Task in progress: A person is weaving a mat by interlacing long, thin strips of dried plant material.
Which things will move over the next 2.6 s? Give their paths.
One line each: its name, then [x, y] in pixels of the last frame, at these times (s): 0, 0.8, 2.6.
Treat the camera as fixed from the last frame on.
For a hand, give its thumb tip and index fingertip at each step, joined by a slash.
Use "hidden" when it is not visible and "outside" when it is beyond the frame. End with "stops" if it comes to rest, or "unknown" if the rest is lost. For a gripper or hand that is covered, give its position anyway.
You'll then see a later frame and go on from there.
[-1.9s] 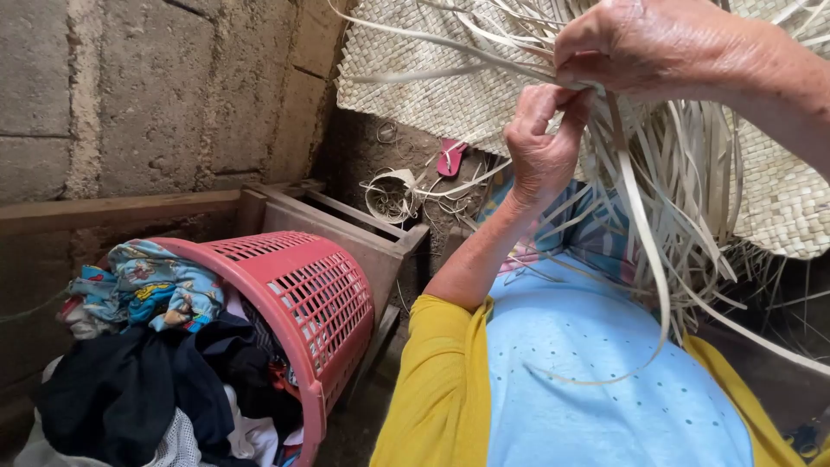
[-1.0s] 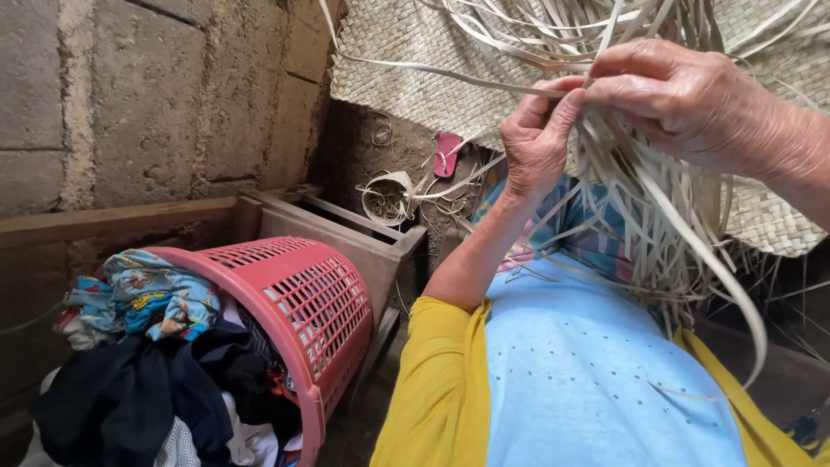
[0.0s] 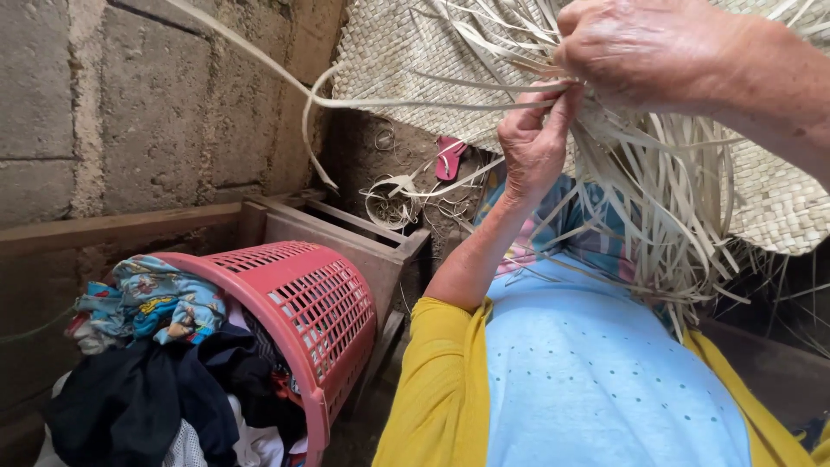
woven mat with loose strip ends: [571, 71] [588, 68] [591, 179]
dried plant strip: [441, 78] [458, 56] hidden
left hand: [574, 99]/[575, 85] [564, 86]/[574, 105] [374, 156]/[360, 124]
right hand: [593, 75]/[602, 82] [621, 139]/[621, 138] [658, 266]/[646, 260]

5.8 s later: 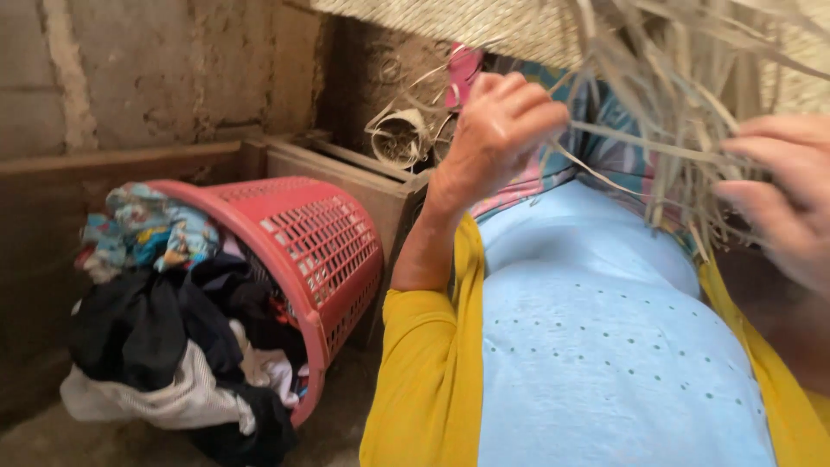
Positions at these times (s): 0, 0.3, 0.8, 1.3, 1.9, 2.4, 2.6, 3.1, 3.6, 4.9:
dried plant strip: [635, 140] [591, 82] [594, 84] [641, 99] [599, 159] [513, 131] [515, 76] [584, 129] [564, 71] [503, 142]
left hand: [566, 112]/[563, 119] [584, 101]/[545, 55] [590, 107]/[601, 94] [357, 86]/[369, 80] [604, 141]/[610, 151] [348, 120]/[369, 137] [438, 78]/[457, 96] [572, 114]/[577, 116] [611, 140]/[613, 115] [579, 113]/[595, 129]
right hand: [726, 188]/[732, 145] [648, 125]/[634, 123] [618, 134]/[606, 137] [674, 142]/[662, 130] [622, 153]/[609, 150] [681, 157]/[667, 156] [659, 158]/[650, 156] [658, 148]/[646, 143] [668, 147]/[655, 147] [624, 217]/[624, 214]

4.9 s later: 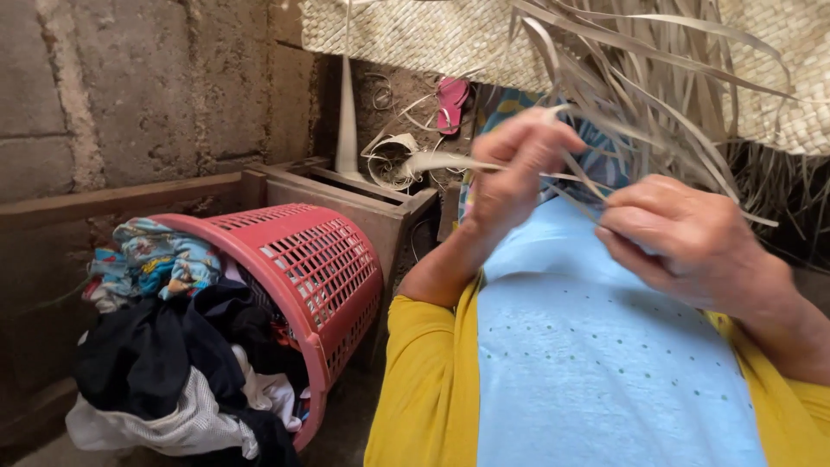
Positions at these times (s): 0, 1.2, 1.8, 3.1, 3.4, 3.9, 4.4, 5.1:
dried plant strip: [486, 165] [417, 86] [462, 46] [538, 119] [470, 138] [555, 143] [489, 162] [476, 154]
left hand: [555, 136]/[571, 150] [509, 68]/[531, 68] [510, 56]/[528, 49] [323, 44]/[252, 58] [603, 156]/[601, 116] [539, 152]/[537, 135] [605, 169]/[611, 165] [588, 165]/[591, 152]
right hand: [608, 230]/[608, 227] [713, 194]/[737, 141] [661, 183]/[652, 182] unknown

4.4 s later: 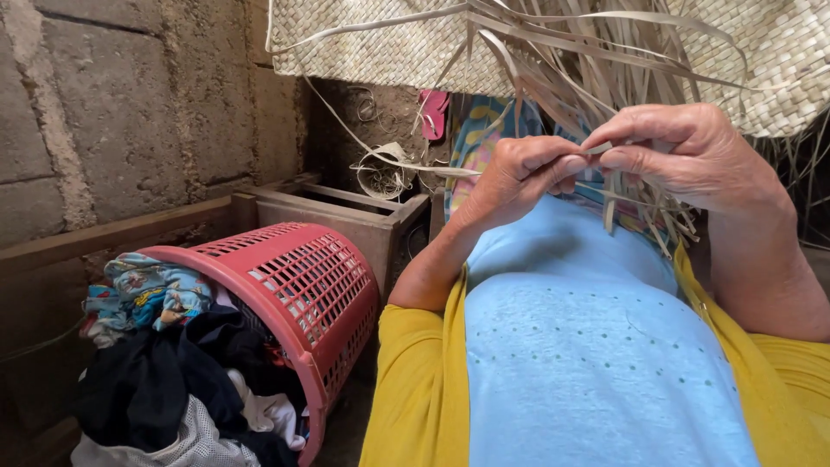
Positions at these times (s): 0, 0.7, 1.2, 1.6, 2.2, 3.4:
dried plant strip: [467, 173] [453, 166] [452, 167] [463, 180] [459, 152] [458, 150]
left hand: [579, 170]/[585, 165] [561, 168]/[562, 156] [550, 156]/[549, 157] [569, 167]/[567, 176] [560, 150]/[566, 135] [550, 160]/[550, 165]
right hand: [608, 166]/[591, 152] [582, 183]/[573, 164] [572, 156]/[573, 155] [576, 161]/[581, 177] [578, 147]/[570, 135] [582, 194]/[582, 197]

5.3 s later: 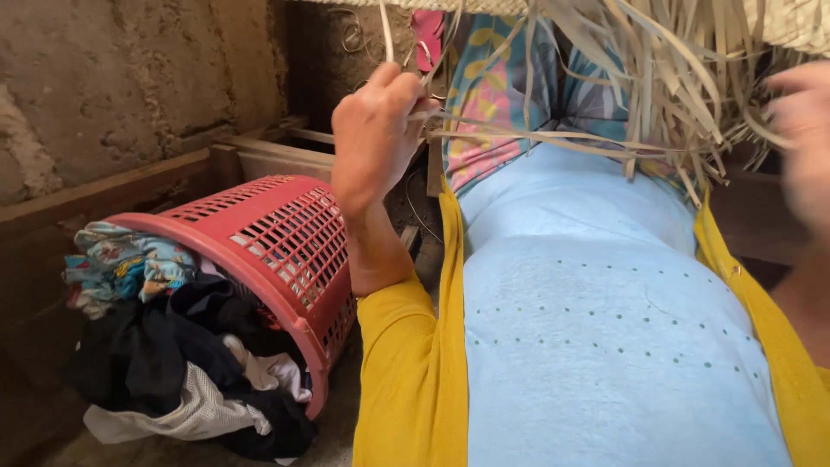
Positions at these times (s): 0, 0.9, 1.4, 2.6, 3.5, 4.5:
dried plant strip: hidden [428, 79] [607, 71] [696, 50] [706, 54] [600, 81]
left hand: [430, 103]/[415, 103] [504, 139]/[524, 76] [542, 82]/[551, 57] [562, 76]/[571, 80] [548, 103]/[553, 101] [561, 83]/[569, 80]
right hand: [794, 101]/[777, 81] [525, 145]/[513, 103] [576, 81]/[571, 55] [732, 197]/[800, 156] [668, 81]/[647, 76] [653, 78]/[648, 75]

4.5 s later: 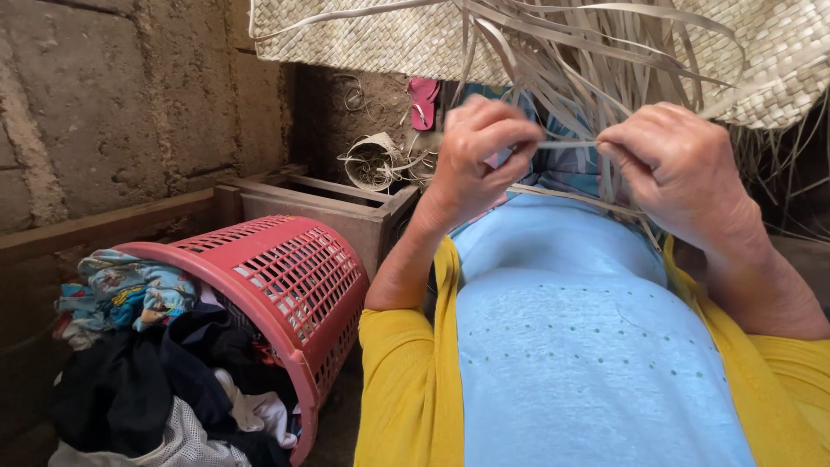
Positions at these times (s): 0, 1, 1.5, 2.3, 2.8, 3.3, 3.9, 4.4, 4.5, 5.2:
dried plant strip: [568, 144] [529, 102] [558, 129] [577, 143] [581, 175] [582, 185] [577, 182] [573, 172] stops
left hand: [537, 144]/[543, 142] [537, 162]/[543, 147] [492, 101]/[497, 102] [560, 143]/[559, 138] [566, 179]/[573, 171] [570, 192]/[576, 183] [568, 191]/[571, 179] [566, 182]/[572, 170] [566, 181]/[571, 171] [567, 183]/[573, 178]
right hand: [610, 144]/[606, 141] [618, 168]/[614, 164] unknown

